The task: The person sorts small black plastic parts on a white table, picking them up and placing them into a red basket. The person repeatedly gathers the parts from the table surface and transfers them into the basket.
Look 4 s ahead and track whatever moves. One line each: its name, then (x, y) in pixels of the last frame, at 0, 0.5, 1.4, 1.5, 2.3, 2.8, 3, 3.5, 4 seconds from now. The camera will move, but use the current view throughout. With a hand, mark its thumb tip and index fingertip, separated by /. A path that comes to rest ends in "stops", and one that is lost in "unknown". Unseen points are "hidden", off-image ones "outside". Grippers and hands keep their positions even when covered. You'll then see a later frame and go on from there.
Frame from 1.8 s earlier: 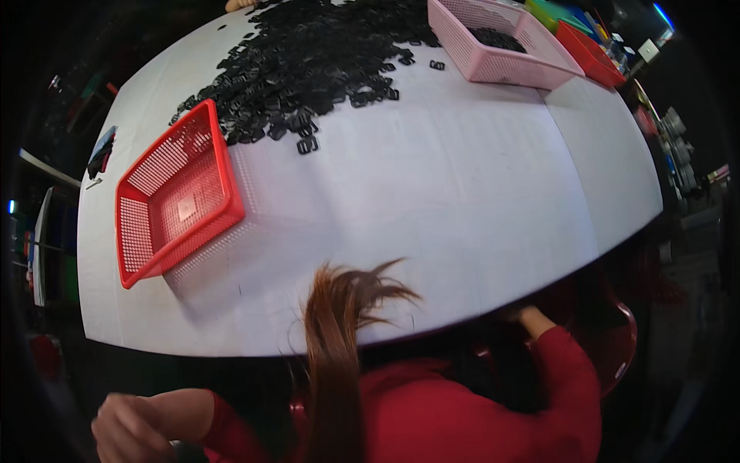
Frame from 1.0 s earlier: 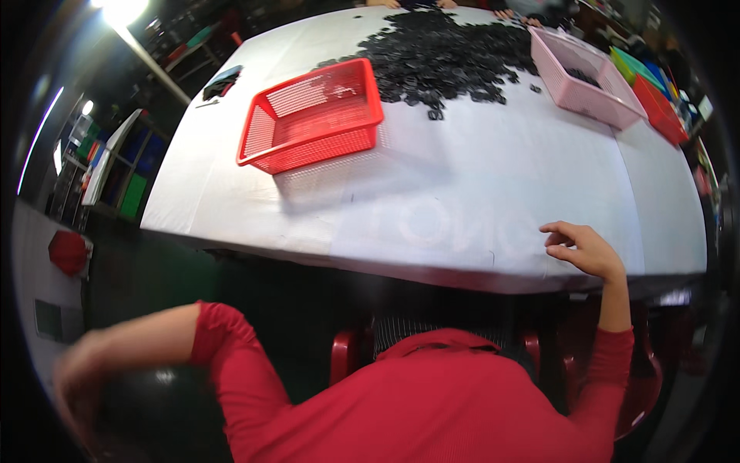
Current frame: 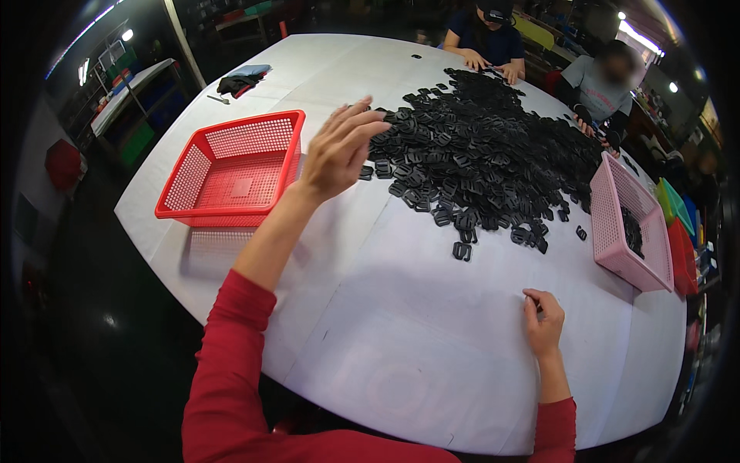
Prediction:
heap of black plastic buckles: (468, 162) (449, 170) (482, 242) (486, 250) (476, 268) (483, 270) (486, 286) stops
left hand: (346, 128)/(363, 113) (365, 105)/(367, 107) (488, 178)/(489, 173) (497, 187)/(497, 181) (386, 149)/(385, 148) (473, 196)/(467, 186) (442, 195)/(439, 170) (212, 203)/(204, 180) (198, 201)/(188, 191)
right hand: (531, 297)/(527, 291) (544, 242)/(560, 228) (518, 209)/(514, 197) (525, 216)/(519, 203) (552, 260)/(542, 249) (551, 246)/(539, 239) (541, 312)/(545, 297) (526, 408)/(537, 392) (498, 307)/(505, 299)

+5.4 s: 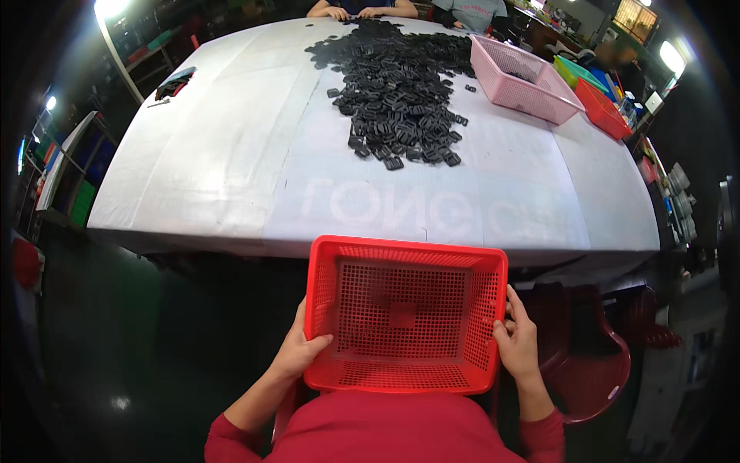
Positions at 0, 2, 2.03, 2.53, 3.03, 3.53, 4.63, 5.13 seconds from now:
black plastic buckle: (393, 163) (393, 163) (393, 163) (393, 163) (420, 177) (419, 201) (414, 205) (414, 205)
left hand: (330, 339)/(315, 289) (331, 312)/(319, 278) (331, 301)/(316, 269) (377, 203)/(375, 174) (411, 191)/(415, 173) (413, 195)/(421, 183) (439, 166)/(441, 158) (429, 156)/(432, 152)
right hand: (497, 324)/(508, 284) (479, 291)/(486, 270) (483, 281)/(488, 261) (417, 165)/(420, 146) (470, 149)/(470, 139) (455, 198)/(458, 188) (463, 170)/(462, 162) (464, 151)/(460, 143)

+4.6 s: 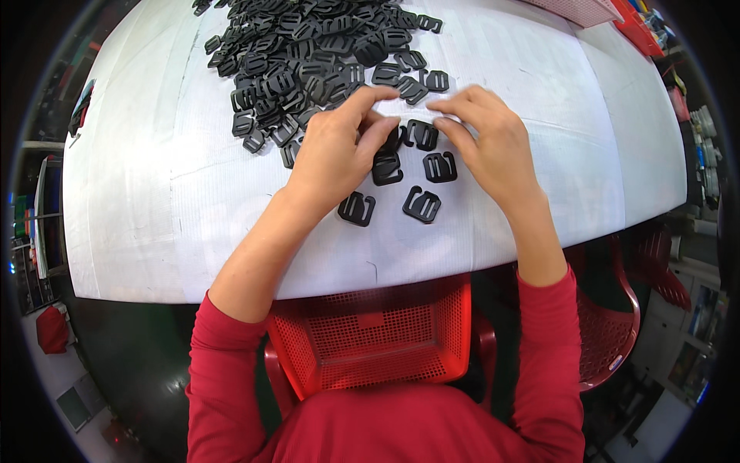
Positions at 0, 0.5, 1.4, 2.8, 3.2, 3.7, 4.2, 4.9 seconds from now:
black plastic buckle: (439, 167) (439, 167) (436, 165) (435, 220) stops
black plastic buckle: hidden (430, 126) (430, 126) (430, 126) (430, 126) (469, 111) (426, 183) (431, 177)
black plastic buckle: (435, 81) (433, 80) (452, 94) (452, 94) (452, 94) (458, 88) (401, 189) (404, 185)
left hand: (391, 125)/(394, 109) (365, 120)/(371, 109) (380, 208)/(385, 164) (277, 224)/(291, 203) (292, 252)/(305, 232) (310, 241)/(315, 210) (312, 240)/(313, 206) (346, 194)/(348, 142)
right hand: (439, 126)/(435, 110) (439, 84)/(430, 69) (435, 188)/(433, 167) (554, 305)/(557, 285) (502, 267)/(523, 244) (447, 122)/(458, 76) (405, 164)/(381, 119) (426, 120)/(401, 94)

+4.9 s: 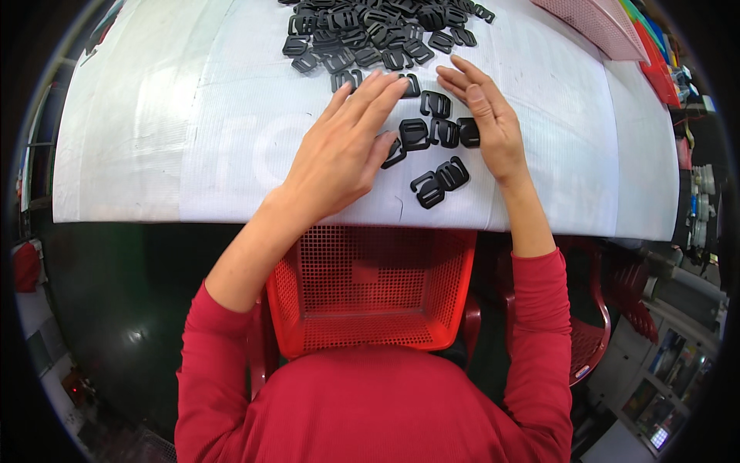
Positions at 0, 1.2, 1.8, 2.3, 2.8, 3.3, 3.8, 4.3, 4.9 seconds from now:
black plastic buckle: hidden hidden (356, 136) (349, 167) (365, 160) stops
black plastic buckle: hidden hidden (403, 124) (401, 147) (406, 164) stops
black plastic buckle: hidden hidden (415, 100) (415, 100) (408, 101) (419, 123) stops
black plastic buckle: hidden hidden (354, 92) (354, 92) (354, 92) (355, 96) (343, 99) stops
black plastic buckle: hidden hidden hidden hidden hidden (473, 157) (474, 153) (455, 172) (457, 172)
black plastic buckle: hidden hidden hidden hidden hidden (460, 115) (452, 134) stops
left hand: (385, 131)/(404, 83) (339, 44)/(334, 22) (339, 125)/(349, 93) (360, 177)/(362, 156) (385, 137)/(392, 118) (354, 106)/(358, 83) (334, 91)/(336, 76) (318, 85)/(328, 74) (316, 85)/(327, 73)
right hand: (475, 84)/(452, 60) (406, 171)/(403, 128) (437, 133)/(441, 106) (410, 151)/(405, 140) (409, 120)/(410, 102) (469, 124)/(471, 104) (490, 129)/(492, 114) (483, 166)/(482, 147) (500, 143)/(500, 122)

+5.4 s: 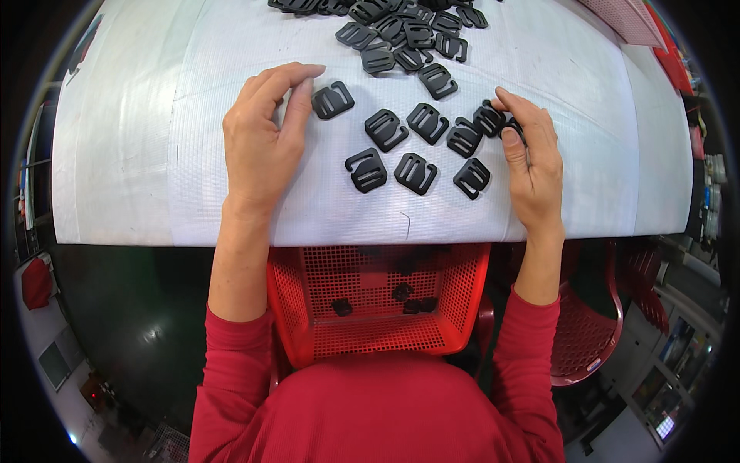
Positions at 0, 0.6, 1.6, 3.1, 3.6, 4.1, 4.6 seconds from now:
black plastic buckle: hidden hidden hidden (401, 138) (398, 160) stops
left hand: (307, 83)/(318, 71) (398, 168)/(412, 106) (396, 24)/(400, 2) (392, 148)/(401, 128) outside outside (367, 119)/(384, 86)
right hand: (502, 128)/(495, 94) (418, 176)/(436, 113) (436, 13)/outside (438, 133)/(451, 105) (544, 115)/(552, 100) (519, 137)/(524, 129) (439, 80)/(439, 53)

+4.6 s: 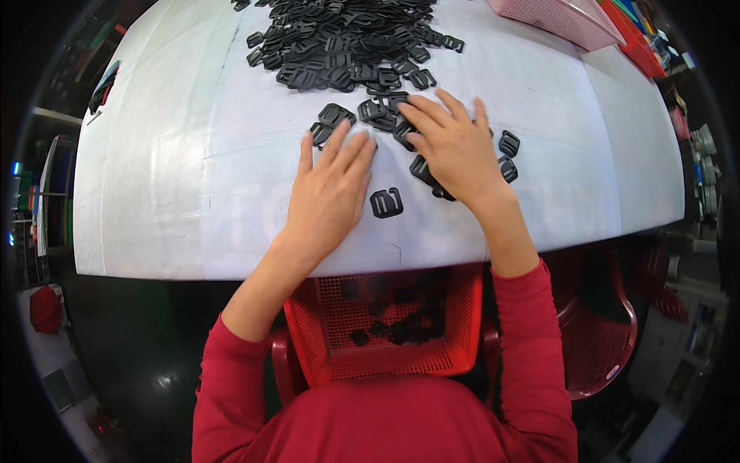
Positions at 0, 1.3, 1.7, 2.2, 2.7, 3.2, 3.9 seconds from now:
black plastic buckle: hidden (303, 118) (298, 119) (298, 119) (298, 119) (298, 119) (317, 133)
black plastic buckle: (443, 192) (443, 192) (443, 192) (443, 192) (443, 192) (427, 245) hidden
black plastic buckle: hidden (402, 101) (442, 121) (442, 121) (442, 121) (442, 121) (415, 150)
left hand: (360, 174)/(370, 145) (288, 127)/(295, 109) (303, 139)/(295, 100) (305, 143)/(293, 103) (306, 141)/(293, 104) (306, 140)/(296, 103) (315, 135)/(327, 107)
right hand: (414, 134)/(411, 111) (407, 116)/(405, 100) (507, 172)/(509, 151) (481, 190)/(489, 170) (458, 162)/(487, 119) (420, 264)/(421, 221) (405, 154)/(402, 116)

